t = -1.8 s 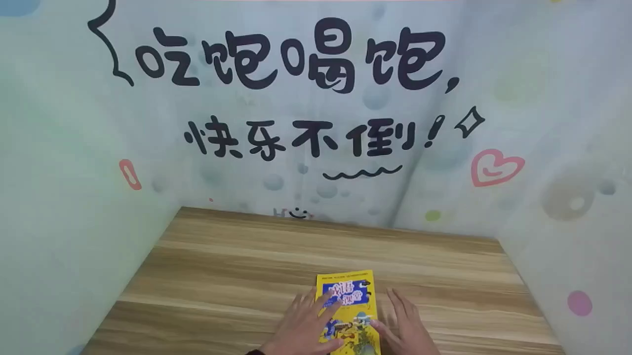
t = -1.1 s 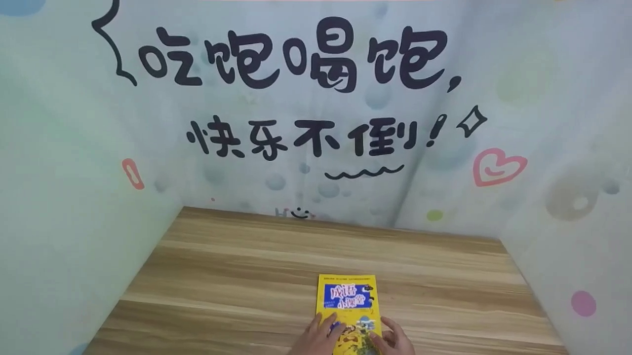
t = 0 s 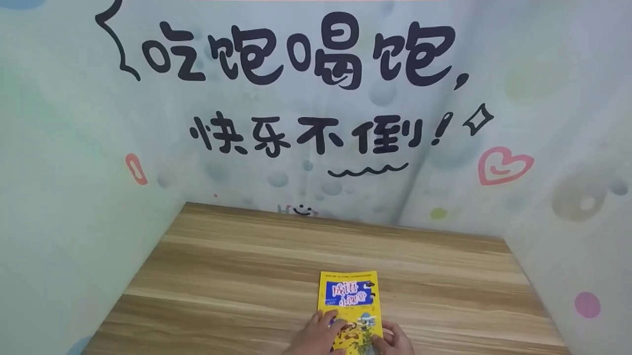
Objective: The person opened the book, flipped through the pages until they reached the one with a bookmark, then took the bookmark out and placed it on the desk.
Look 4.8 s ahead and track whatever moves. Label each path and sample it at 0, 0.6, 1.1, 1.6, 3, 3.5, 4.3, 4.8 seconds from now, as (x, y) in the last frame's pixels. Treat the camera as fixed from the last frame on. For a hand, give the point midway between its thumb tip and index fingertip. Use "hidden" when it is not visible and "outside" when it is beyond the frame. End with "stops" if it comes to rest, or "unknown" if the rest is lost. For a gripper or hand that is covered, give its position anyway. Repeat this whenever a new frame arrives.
yellow paperback book: (351, 314) (350, 314) (346, 308) (341, 311) (322, 311) stops
left hand: (347, 332) (346, 331) (341, 302) (316, 277) (273, 300) stops
right hand: (374, 322) (374, 320) (358, 303) (309, 317) unknown

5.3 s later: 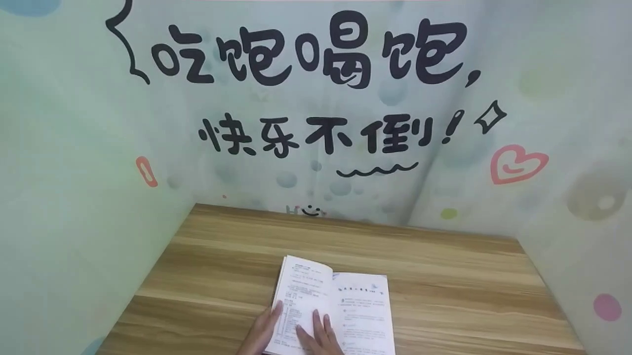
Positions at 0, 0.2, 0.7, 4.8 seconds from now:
right hand: (291, 343) (291, 344) (334, 313) unknown

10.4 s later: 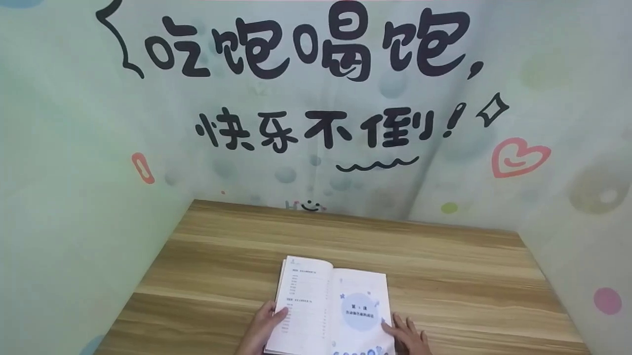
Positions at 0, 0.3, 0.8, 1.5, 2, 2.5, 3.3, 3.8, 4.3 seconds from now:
right hand: (378, 329) (385, 327) (384, 331) (351, 309) (317, 317) (302, 347) (355, 327) (383, 333) (381, 334)

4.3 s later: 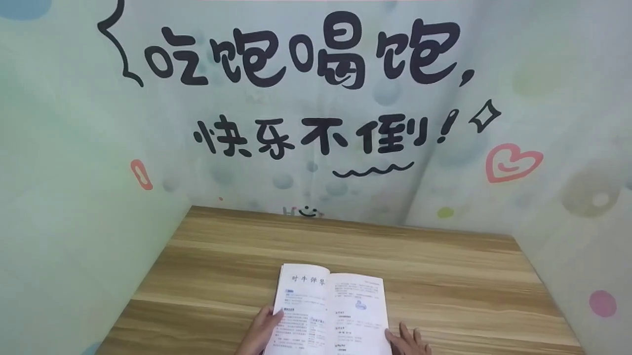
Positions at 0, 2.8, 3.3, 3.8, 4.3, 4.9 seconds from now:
flower-print paper bookmark: hidden (338, 318) (338, 318) (338, 318) (346, 323) (354, 321)

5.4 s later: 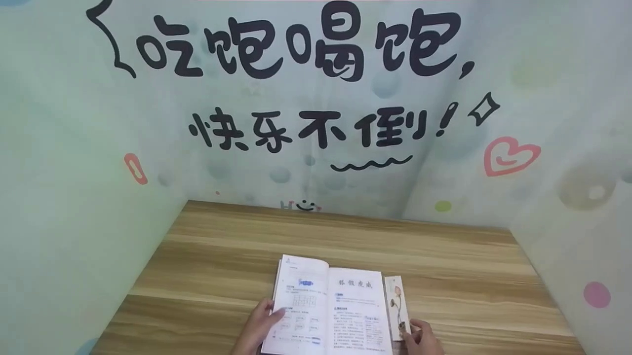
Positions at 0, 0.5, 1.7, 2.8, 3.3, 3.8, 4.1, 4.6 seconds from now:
flower-print paper bookmark: (397, 308) hidden (427, 307) stops

